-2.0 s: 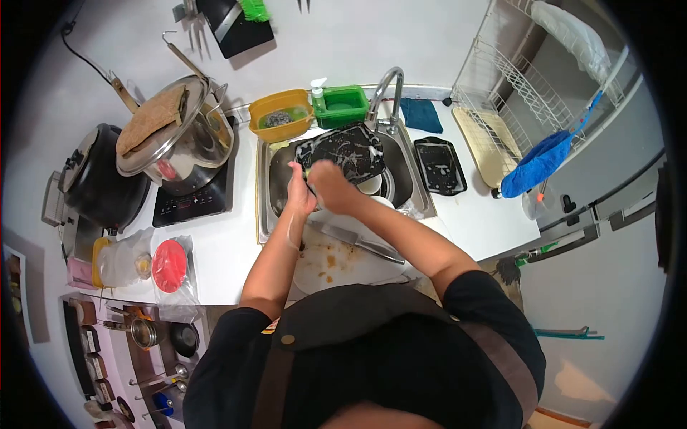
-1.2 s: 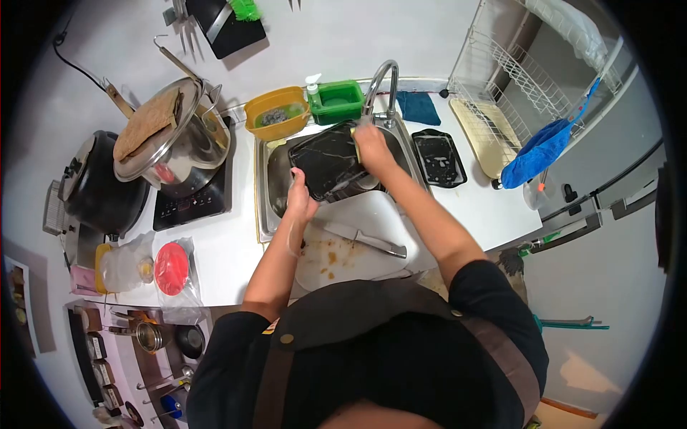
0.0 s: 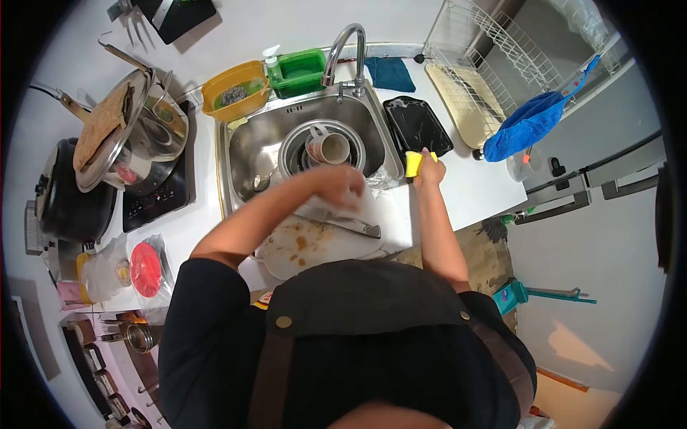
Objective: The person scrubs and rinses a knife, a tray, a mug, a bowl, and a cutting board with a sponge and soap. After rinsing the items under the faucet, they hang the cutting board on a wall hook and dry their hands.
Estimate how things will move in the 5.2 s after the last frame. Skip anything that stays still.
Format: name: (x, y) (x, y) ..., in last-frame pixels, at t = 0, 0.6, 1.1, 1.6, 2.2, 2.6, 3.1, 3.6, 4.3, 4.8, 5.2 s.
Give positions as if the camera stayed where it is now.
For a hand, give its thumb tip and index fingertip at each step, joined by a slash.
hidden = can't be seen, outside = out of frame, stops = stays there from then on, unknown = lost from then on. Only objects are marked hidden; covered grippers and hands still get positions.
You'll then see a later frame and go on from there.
green and yellow sponge: (413, 164) (382, 175) (362, 182) (359, 175) (354, 167) (415, 198) (411, 191) (375, 166) (240, 87) (245, 81) (270, 101)
steel kitchen knife: (343, 223) (313, 185) (295, 189) (301, 167) (279, 160) (414, 119) stops
white printed mug: (330, 148) (330, 148) (330, 148) (330, 148) (330, 148) (330, 148) (330, 148) (331, 151) (270, 137) (257, 136) (297, 145)
left hand: (354, 204)/(356, 190) (324, 228)/(332, 220) (301, 223)/(290, 210) (287, 211)/(274, 191) (279, 208)/(275, 194) (423, 138)/(417, 134) (399, 124)/(398, 123) (335, 152)/(323, 136) (274, 154)/(265, 149) (263, 148)/(253, 146) (301, 158)/(292, 144)
right hand: (424, 145)/(424, 153) (393, 148)/(374, 157) (364, 164)/(354, 162) (274, 184)/(284, 185) (340, 139)/(357, 156) (422, 165)/(420, 187) (413, 161)/(409, 181) (373, 138)/(362, 152) (237, 79)/(241, 70) (252, 74)/(252, 73) (291, 161)/(282, 159)

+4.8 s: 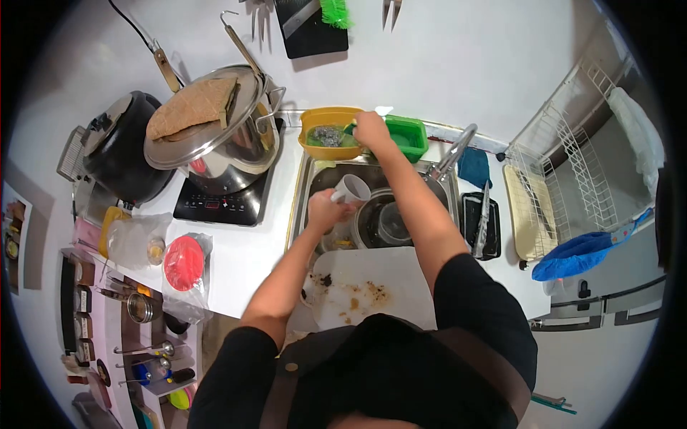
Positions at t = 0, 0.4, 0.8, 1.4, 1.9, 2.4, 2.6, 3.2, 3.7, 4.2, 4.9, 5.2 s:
green and yellow sponge: (350, 129) (371, 162) (394, 201) (396, 190) (388, 186) (381, 182) (390, 181) (398, 195) (404, 204) (445, 206) (494, 209) (496, 213)
white printed mug: (350, 192) (389, 220) (381, 203) (380, 191) (394, 208) (373, 197) (370, 196) (401, 200) (382, 195) (393, 207) (476, 213) (480, 207)
left hand: (350, 205)/(340, 198) (384, 230)/(380, 214) (380, 213)/(371, 203) (376, 209)/(369, 199) (384, 215)/(381, 203) (357, 172)/(365, 181) (357, 175)/(366, 179) (372, 178)/(374, 193) (351, 177)/(355, 190) (364, 182)/(362, 193) (468, 185)/(466, 185) (395, 201)/(394, 185)
right hand: (359, 125)/(358, 123) (371, 227)/(363, 222) (390, 194)/(377, 191) (378, 182)/(375, 184) (372, 214)/(365, 212) (380, 191)/(381, 177) (374, 203)/(369, 187) (415, 176)/(393, 171) (407, 193)/(388, 181) (398, 203)/(386, 195) (480, 211)/(490, 203) (496, 207)/(496, 206)

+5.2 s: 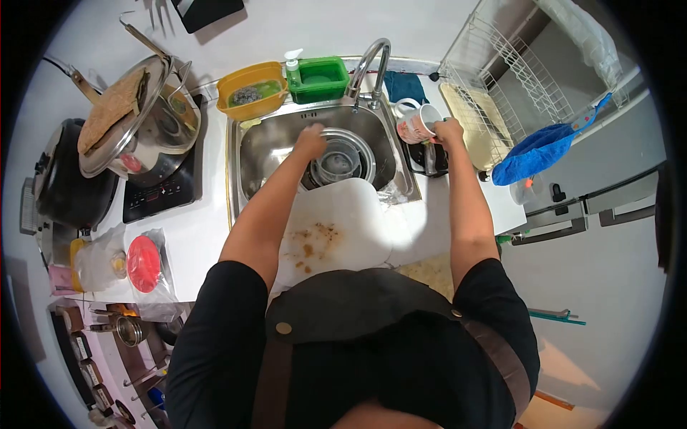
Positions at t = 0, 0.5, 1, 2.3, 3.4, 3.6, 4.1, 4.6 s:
green and yellow sponge: (437, 126) (443, 132) (369, 132) (259, 75) (288, 137) (293, 150) (302, 154) hidden
steel kitchen knife: (429, 158) (449, 154) stops
clear plastic tub: (337, 162) (342, 154) (332, 150) (249, 121) (291, 129) (288, 135) (306, 137) (296, 128)
left hand: (327, 139)/(323, 124) (331, 175)/(330, 167) (309, 128)/(328, 134) (242, 142)/(263, 140) (287, 121)/(299, 123) (288, 129)/(288, 124) (293, 129)/(306, 132) (298, 126)/(299, 122)
right hand: (436, 121)/(437, 121) (443, 111)/(450, 121) (368, 124)/(376, 126) (262, 74)/(265, 67) (299, 120)/(287, 122) (301, 144)/(297, 138) (304, 153)/(298, 146) (300, 134)/(291, 129)

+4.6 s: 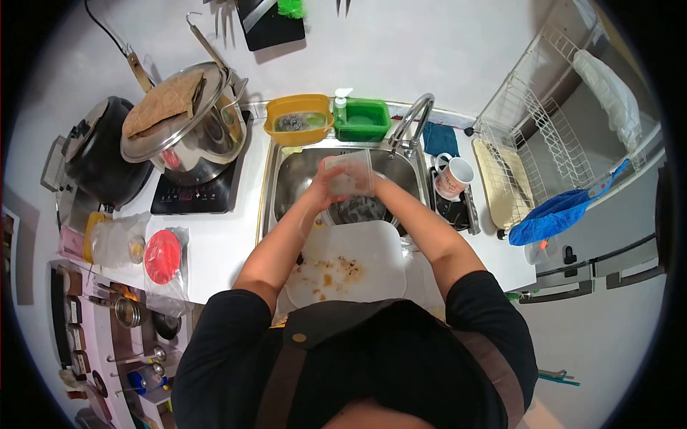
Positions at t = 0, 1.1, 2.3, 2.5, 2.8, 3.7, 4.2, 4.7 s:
green and yellow sponge: hidden (335, 191) (350, 163) (351, 162) (352, 160) (356, 154) (385, 177) (479, 226)
clear plastic tub: (348, 174) (347, 181) (344, 177) (351, 176) (359, 175) (350, 178) (371, 194) (466, 202)
left hand: (339, 164)/(339, 159) (329, 168)/(336, 162) (357, 187)/(360, 175) (354, 185)/(360, 170) (356, 180)/(363, 166) (344, 169)/(354, 169) (374, 189)/(370, 194) (456, 211)/(456, 210)
right hand: (339, 170)/(331, 164) (340, 187)/(332, 172) (347, 172)/(352, 170) (342, 176)/(346, 171) (349, 167)/(351, 158) (350, 146)/(353, 136) (388, 162)/(387, 156) (489, 211)/(488, 207)

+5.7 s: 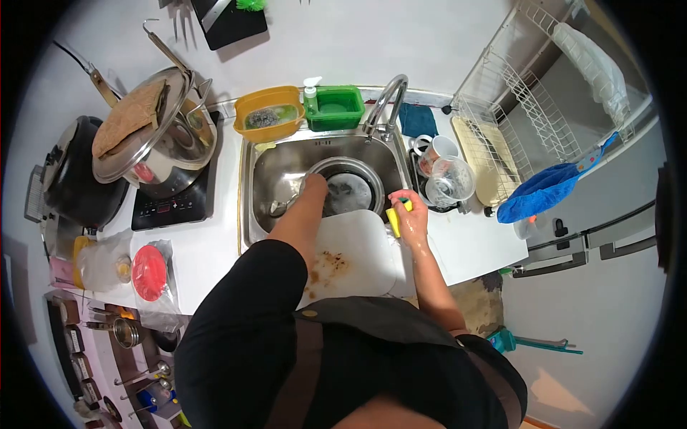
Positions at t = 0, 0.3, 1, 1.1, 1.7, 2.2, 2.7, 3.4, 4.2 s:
green and yellow sponge: (395, 219) (377, 192) (274, 111) (276, 120) (297, 185) (331, 163) (337, 161) (348, 157) (332, 146)
round black dish: (346, 193) (343, 192) (297, 173) (286, 172) (315, 166) (319, 165) (341, 173) (321, 162) (325, 177)
left hand: (324, 194)/(317, 185) (326, 178)/(327, 172) (284, 189)/(274, 179) (275, 191)/(264, 177) (278, 162)/(295, 160) (298, 154)/(300, 147) (315, 163)/(311, 151) (288, 149)/(300, 147) (299, 156)/(315, 153)
right hand: (392, 196)/(391, 193) (372, 171)/(380, 170) (275, 108)/(277, 97) (281, 116)/(279, 110) (298, 183)/(299, 181) (329, 165)/(326, 156) (325, 155)/(327, 149) (328, 165)/(330, 147) (329, 140)/(327, 143)

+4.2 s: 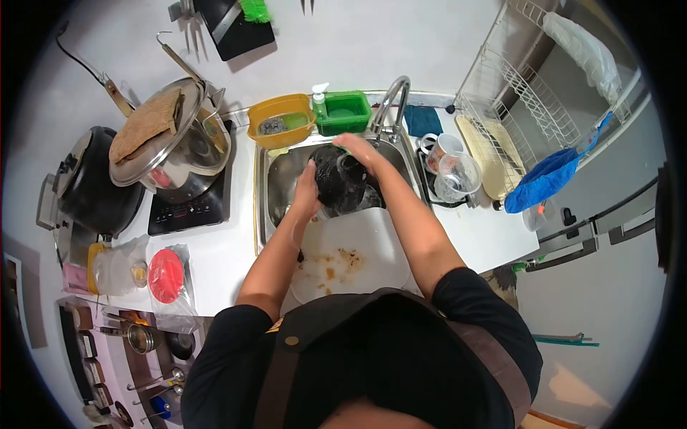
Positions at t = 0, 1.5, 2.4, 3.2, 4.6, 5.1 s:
green and yellow sponge: (342, 148) hidden hidden (311, 175) hidden hidden
round black dish: (337, 178) (457, 224) stops
round black bowl: hidden (356, 195) (335, 184) (336, 177) (343, 183) (340, 181)
left hand: (311, 158)/(327, 155) (420, 223)/(419, 222) (343, 184)/(348, 179) (317, 189)/(317, 168) (332, 180)/(332, 176) (329, 185)/(331, 178)
right hand: (339, 142)/(338, 146) (411, 167)/(420, 173) (282, 102)/(290, 98) (315, 174)/(314, 163) (317, 139)/(321, 143) (315, 143)/(319, 143)

